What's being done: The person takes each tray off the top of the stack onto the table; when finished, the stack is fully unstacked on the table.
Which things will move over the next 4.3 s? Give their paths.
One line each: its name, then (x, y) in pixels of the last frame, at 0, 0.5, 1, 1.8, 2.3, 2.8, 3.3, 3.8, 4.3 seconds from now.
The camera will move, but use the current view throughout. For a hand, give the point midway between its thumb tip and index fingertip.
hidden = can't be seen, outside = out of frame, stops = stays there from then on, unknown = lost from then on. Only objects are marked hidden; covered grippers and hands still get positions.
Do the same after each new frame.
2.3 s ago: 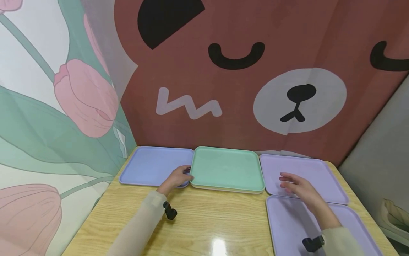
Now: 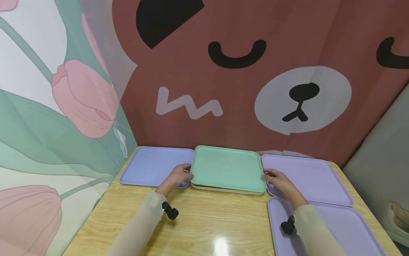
mint green tray: (228, 168) (224, 167) (222, 166) (217, 168) (217, 177) (220, 186) (219, 194) (220, 205) (221, 214)
left hand: (195, 171) (191, 166) (191, 163) (184, 165) (183, 173) (183, 181) (182, 187) (180, 197) (180, 208)

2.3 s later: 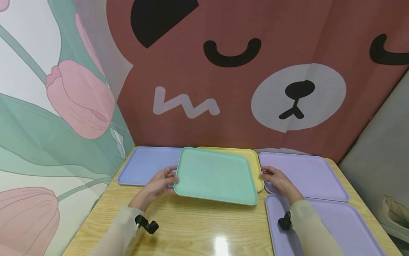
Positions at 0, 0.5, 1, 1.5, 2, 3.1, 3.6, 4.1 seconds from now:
mint green tray: (215, 176) (217, 184) (217, 193) (218, 203) (219, 212) (222, 221) (222, 223) (225, 223)
left hand: (181, 172) (181, 180) (180, 187) (178, 196) (178, 207) (181, 221) (182, 222) (182, 215)

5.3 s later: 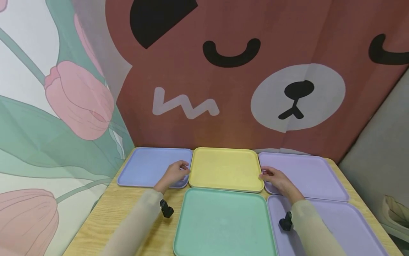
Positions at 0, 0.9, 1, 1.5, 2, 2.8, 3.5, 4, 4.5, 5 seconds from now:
yellow tray: (226, 169) (226, 169) (226, 169) (226, 169) (225, 167) (221, 166) (210, 171) (202, 176) (192, 181) (182, 188)
left hand: (191, 169) (193, 168) (193, 169) (194, 169) (192, 164) (190, 161) (178, 165) (169, 170) (159, 174) (147, 182)

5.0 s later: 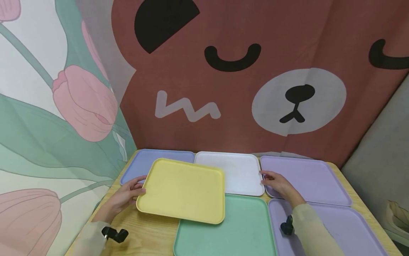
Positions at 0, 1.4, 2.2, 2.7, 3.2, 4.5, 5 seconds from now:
yellow tray: (183, 190) (159, 204) (148, 210) (143, 213) (136, 213) (132, 219) (133, 220)
left hand: (148, 183) (120, 198) (107, 205) (101, 207) (96, 209) (90, 215) (96, 216)

